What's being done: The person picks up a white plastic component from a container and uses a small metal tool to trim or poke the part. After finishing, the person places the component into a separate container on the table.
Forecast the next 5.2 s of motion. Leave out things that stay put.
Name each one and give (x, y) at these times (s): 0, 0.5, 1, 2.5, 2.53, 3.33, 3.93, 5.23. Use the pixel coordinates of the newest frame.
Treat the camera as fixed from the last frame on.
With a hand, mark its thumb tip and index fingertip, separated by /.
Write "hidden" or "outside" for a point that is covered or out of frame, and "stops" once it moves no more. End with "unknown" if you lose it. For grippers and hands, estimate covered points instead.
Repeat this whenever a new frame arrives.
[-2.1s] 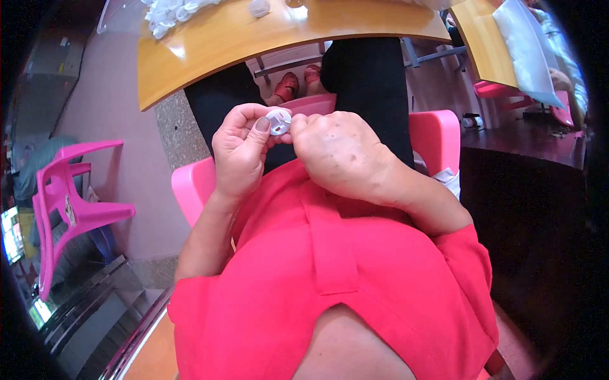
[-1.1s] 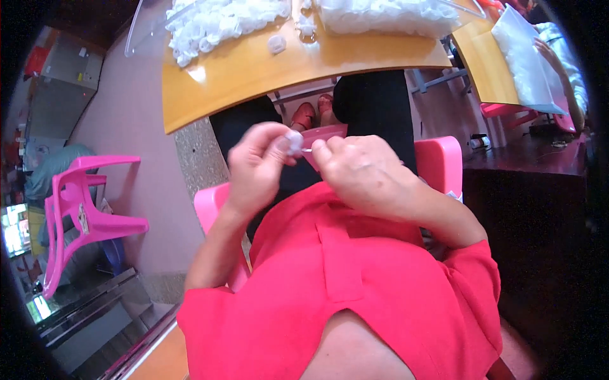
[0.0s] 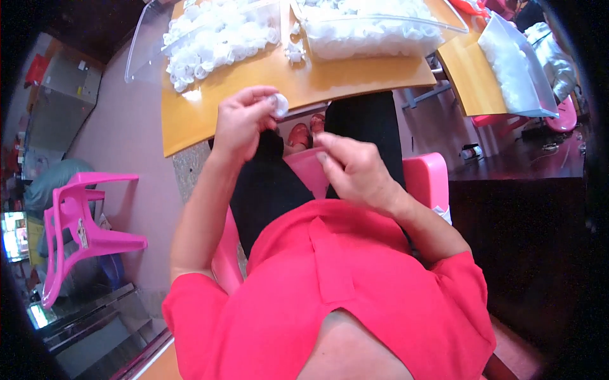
small metal trimming tool: (315, 139) (299, 170) (288, 195) (294, 183) (294, 183) (295, 184) hidden (378, 209)
round white plastic component: (278, 105) (285, 191) (271, 192) (282, 186) (283, 185) (283, 186) (294, 199) (294, 192)
left hand: (272, 101)/(276, 94) (274, 196)/(277, 180) (262, 201)/(267, 170) (278, 195)/(278, 171) (279, 195)/(279, 171) (281, 196)/(280, 172) (292, 205)/(296, 186) (290, 198)/(293, 179)
right hand: (324, 159)/(319, 148) (297, 182)/(292, 170) (309, 205)/(291, 192) (317, 202)/(307, 181) (317, 202)/(307, 181) (316, 200)/(307, 187) (324, 209)/(322, 196) (319, 204)/(320, 198)

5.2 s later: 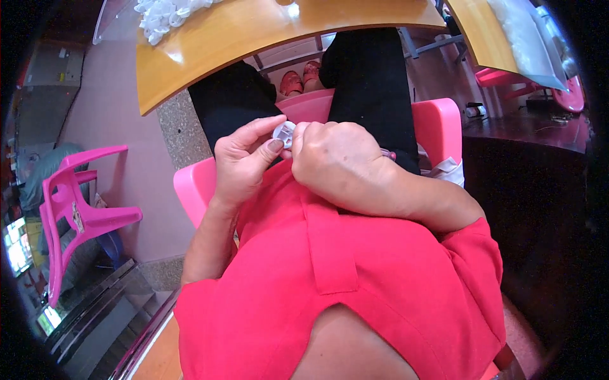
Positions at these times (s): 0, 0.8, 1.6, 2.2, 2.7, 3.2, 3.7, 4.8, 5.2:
small metal trimming tool: (386, 154) (283, 125) (279, 128) (383, 150) (288, 131) (284, 134) (385, 145) (284, 132) (278, 134)
round white plastic component: (285, 135) (265, 123) (266, 125) (279, 134) (279, 128) (274, 131) (278, 133) (269, 128) (274, 127)
left hand: (280, 142)/(282, 119) (265, 139)/(260, 102) (270, 140)/(264, 108) (286, 143)/(286, 121) (267, 128)/(278, 114) (256, 126)/(273, 112) (268, 132)/(280, 118) (250, 125)/(267, 110) (262, 126)/(273, 113)
right hand: (315, 148)/(316, 141) (303, 138)/(300, 135) (297, 148)/(296, 141) (314, 151)/(315, 134) (318, 145)/(308, 122) (315, 146)/(302, 121) (306, 147)/(311, 136) (317, 147)/(312, 136) (306, 147)/(304, 134)

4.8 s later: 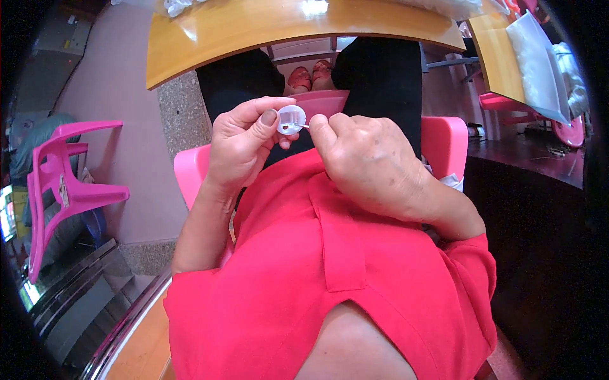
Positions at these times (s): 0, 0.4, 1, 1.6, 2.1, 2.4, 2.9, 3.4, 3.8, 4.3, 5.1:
small metal trimming tool: (305, 126) (299, 127) (332, 113) (329, 115) (335, 78) (340, 117) (331, 117) (328, 124) (327, 144) (299, 112) (300, 106)
round white plastic component: hidden hidden outside outside (299, 90) (302, 111) (295, 102) (296, 107) (295, 107) (277, 102) (283, 104)
right hand: (336, 147)/(334, 134) (325, 144)/(325, 131) (353, 133)/(355, 126) (352, 134)/(351, 127) (338, 98)/(325, 92) (326, 104)/(312, 106) (313, 106)/(305, 108) (309, 115)/(300, 117) (306, 118)/(298, 129) (325, 129)/(307, 109) (324, 129)/(304, 107)

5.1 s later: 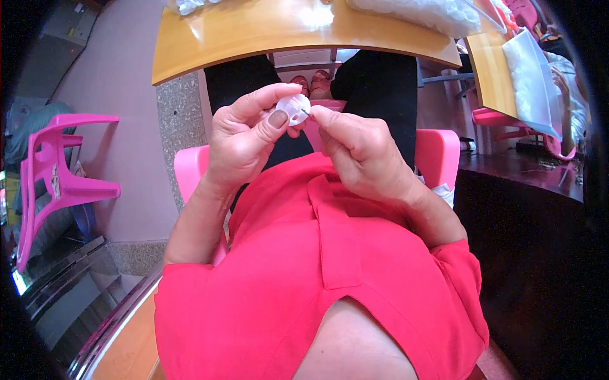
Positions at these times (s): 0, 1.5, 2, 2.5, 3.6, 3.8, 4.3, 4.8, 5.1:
small metal trimming tool: (307, 113) (314, 118) (320, 131) hidden (319, 128) (318, 126) (317, 120) (318, 118) (313, 115)
round white plastic component: (294, 109) (305, 119) (312, 132) (311, 133) (314, 130) (311, 126) (302, 112) stops
left hand: (282, 119)/(295, 88) (301, 129)/(309, 101) (310, 144)/(319, 119) (307, 145)/(318, 118) (308, 142)/(318, 115) (306, 135)/(316, 110) (299, 126)/(300, 95) stops
right hand: (328, 135)/(311, 114) (334, 144)/(330, 122) (342, 157)/(341, 148) (345, 159)/(337, 144) (347, 156)/(338, 140) (346, 153)/(337, 140) (336, 136)/(326, 136) (332, 130)/(319, 126) (327, 132)/(314, 127)

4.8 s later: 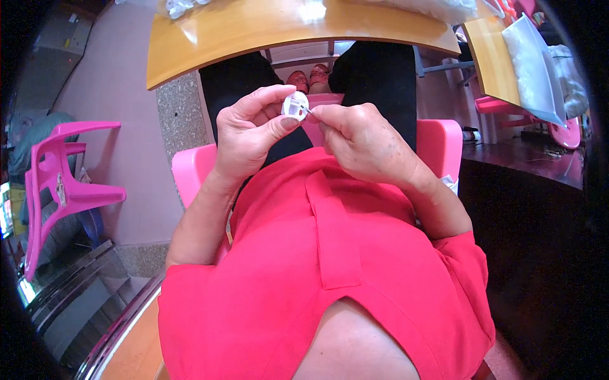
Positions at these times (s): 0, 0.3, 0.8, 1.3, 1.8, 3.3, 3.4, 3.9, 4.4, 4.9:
small metal trimming tool: (310, 112) (306, 110) (303, 109) (300, 109) (304, 119) (308, 134) (308, 134) (323, 102) (318, 113) (309, 130)
round white plastic component: (295, 106) (293, 105) (292, 105) (294, 109) (297, 112) (307, 127) (306, 127) (296, 115) (295, 115) (304, 123)
right hand: (325, 124)/(312, 121) (320, 127)/(307, 122) (318, 134)/(318, 127) (315, 137)/(314, 124) (320, 140)/(323, 129) (330, 150)/(330, 141) (332, 152)/(329, 142) (348, 130)/(343, 117) (348, 133)/(344, 123) (340, 149)/(336, 139)

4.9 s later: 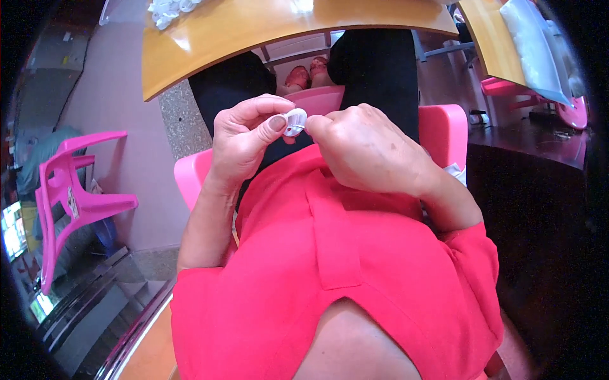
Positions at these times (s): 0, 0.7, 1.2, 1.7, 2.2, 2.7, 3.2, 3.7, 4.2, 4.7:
small metal trimming tool: (302, 127) (304, 129) (322, 89) (310, 98) (315, 84) (312, 79) (295, 106) (302, 87) (302, 88) (311, 84)
round white plastic component: (294, 122) (298, 126) (214, 26) hidden hidden hidden hidden hidden hidden hidden
round white plastic component: hidden hidden outside outside outside (293, 93) (310, 132) (286, 97) (287, 107) (294, 109)
left hand: (284, 119)/(294, 109) (291, 121)/(300, 113) (198, 26)/(198, 12) outside (300, 2)/outside (305, 116)/(289, 78) (290, 116)/(305, 106) (280, 115)/(278, 73) (285, 107)/(286, 91) (287, 118)/(289, 90)
right hand: (335, 145)/(331, 135) (331, 141)/(329, 142) (348, 116)/(345, 106) (336, 121)/(336, 111) (340, 105)/(340, 100) (311, 97)/(302, 99) (322, 122)/(305, 109) (313, 102)/(306, 95) (303, 106)/(300, 106) (311, 101)/(307, 103)

